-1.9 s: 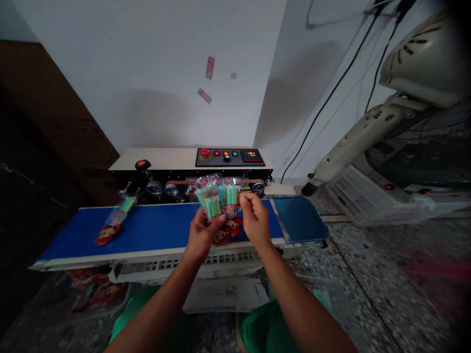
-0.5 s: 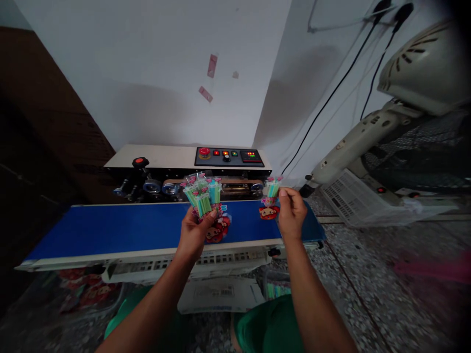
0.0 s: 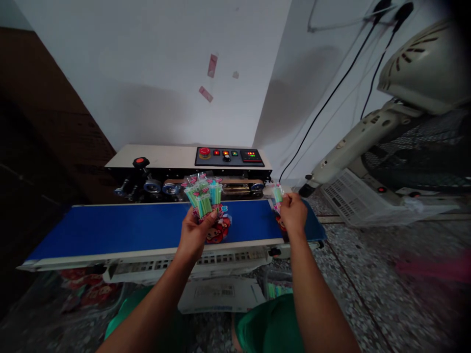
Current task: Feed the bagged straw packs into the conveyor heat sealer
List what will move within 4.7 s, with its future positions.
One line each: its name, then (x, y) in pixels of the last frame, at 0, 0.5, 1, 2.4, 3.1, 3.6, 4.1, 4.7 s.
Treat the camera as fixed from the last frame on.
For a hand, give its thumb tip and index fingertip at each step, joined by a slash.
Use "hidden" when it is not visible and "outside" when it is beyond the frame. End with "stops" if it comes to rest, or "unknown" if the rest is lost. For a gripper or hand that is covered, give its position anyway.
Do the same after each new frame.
small bunch of bagged straw packs: (207, 204) (213, 205) (209, 207) (212, 211) (218, 214) (214, 215) (218, 216) (256, 205)
bagged straw pack: (279, 205) (250, 209) (191, 209) hidden hidden hidden hidden hidden
bagged straw pack: hidden hidden (247, 198) (183, 216) (183, 216) hidden hidden hidden
bagged straw pack: hidden hidden hidden hidden hidden (253, 202) (265, 209) (199, 207)
left hand: (217, 213)/(212, 205) (220, 214)/(216, 206) (221, 214)/(218, 207) (224, 217)/(220, 211) (229, 221)/(226, 214) (224, 216)/(223, 208) (229, 219)/(223, 214) (227, 218)/(218, 204)
right hand: (285, 195)/(284, 196) (249, 193)/(250, 190) (264, 195)/(257, 195) unknown

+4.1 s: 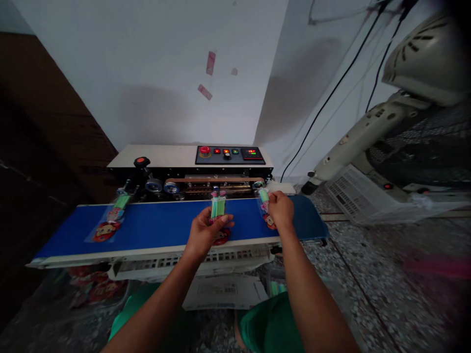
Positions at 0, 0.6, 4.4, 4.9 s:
small bunch of bagged straw packs: (219, 214) (257, 203) hidden hidden
bagged straw pack: (266, 207) (200, 205) hidden hidden
left hand: (229, 217)/(223, 212) (227, 216)/(218, 202) (307, 312)/(315, 303) (301, 311)/(310, 303)
right hand: (272, 195)/(271, 197) (268, 192)/(261, 192) (277, 303)/(285, 298) (291, 310)/(295, 308)

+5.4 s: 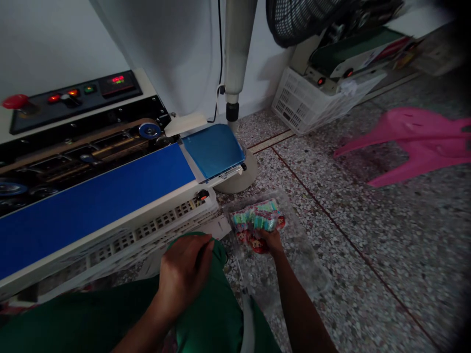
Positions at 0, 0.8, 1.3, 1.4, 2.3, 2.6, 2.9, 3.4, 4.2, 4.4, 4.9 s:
large bunch of bagged straw packs: (258, 230) (42, 201) (12, 196) (12, 196) outside outside outside (11, 221) (2, 225) (11, 222) (18, 221)
bagged straw pack: hidden hidden hidden hidden (61, 163) (155, 150) (184, 153) (86, 188) (86, 188) (86, 188) hidden
bagged straw pack: hidden hidden hidden hidden hidden hidden hidden hidden (139, 157) (153, 160) (61, 196)
left hand: (210, 250)/(213, 241) (80, 254)/(81, 208) (36, 213)/(42, 197) (37, 211)/(45, 194) (6, 248)/(22, 231) (4, 257)/(22, 240) (22, 245)/(34, 230) (40, 235)/(52, 218) (37, 235)/(48, 225) (42, 234)/(55, 221) (39, 232)/(56, 213)
right hand: (259, 228)/(261, 224) (36, 243)/(49, 197) (42, 172)/(50, 167) (38, 173)/(49, 165) (52, 149)/(72, 154) (147, 136)/(159, 141) (185, 143)/(190, 147) (58, 170)/(73, 168) (181, 132)/(188, 134) (186, 137)/(193, 139) (17, 190)/(41, 186)

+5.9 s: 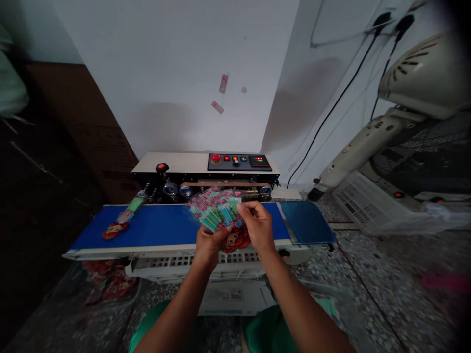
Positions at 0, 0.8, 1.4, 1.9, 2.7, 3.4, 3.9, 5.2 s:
bagged straw pack: (237, 216) (287, 215) (245, 214) (245, 214) (245, 214) hidden hidden hidden
bagged straw pack: hidden hidden hidden hidden (286, 203) (254, 213) (254, 213) hidden
bagged straw pack: hidden hidden hidden hidden hidden hidden (254, 205) (191, 218)
right hand: (241, 206)/(241, 209) (291, 199)/(291, 201) (255, 196)/(253, 197) (236, 205)/(237, 208) (303, 194)/(299, 194) (262, 192)/(261, 194) (266, 191)/(260, 195) (242, 201)/(247, 206)

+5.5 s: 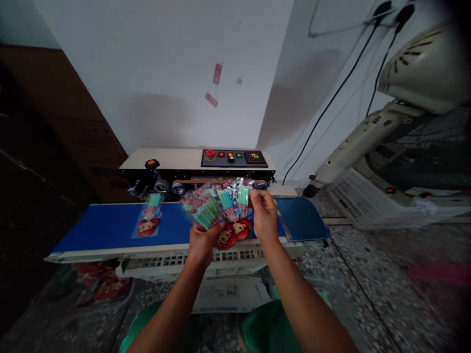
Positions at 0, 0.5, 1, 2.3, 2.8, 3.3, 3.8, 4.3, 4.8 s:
bagged straw pack: (242, 210) (235, 217) (282, 207) (163, 216) (163, 216) hidden hidden hidden hidden
bagged straw pack: hidden hidden hidden (282, 206) (237, 207) (177, 209) (177, 209) hidden hidden
bagged straw pack: hidden hidden hidden hidden hidden (237, 204) (277, 209) (233, 211) (172, 214)
right hand: (255, 193)/(253, 197) (242, 201)/(241, 203) (288, 192)/(288, 194) (290, 196)/(290, 197) (238, 202)/(231, 204) (247, 200)/(240, 204) (281, 198)/(280, 200) (235, 206)/(229, 209) (287, 195)/(283, 198)

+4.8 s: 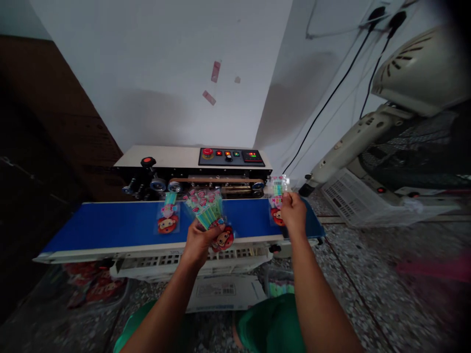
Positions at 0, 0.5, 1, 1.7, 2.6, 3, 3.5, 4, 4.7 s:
bagged straw pack: (277, 201) (247, 210) (187, 213) (187, 213) hidden hidden hidden hidden hidden
bagged straw pack: hidden hidden (272, 199) (241, 210) (241, 210) (241, 210) hidden hidden hidden
bagged straw pack: hidden hidden hidden hidden (240, 206) (277, 204) (236, 204) stops
bagged straw pack: hidden hidden hidden hidden hidden hidden hidden (233, 205) (260, 204)
right hand: (284, 194)/(280, 197) (248, 198)/(245, 198) (278, 193)/(273, 193) (241, 200)/(236, 200) (249, 200)/(245, 201) (285, 200)/(282, 200) (234, 206)/(229, 206) (239, 204)/(240, 206) (262, 197)/(265, 195)

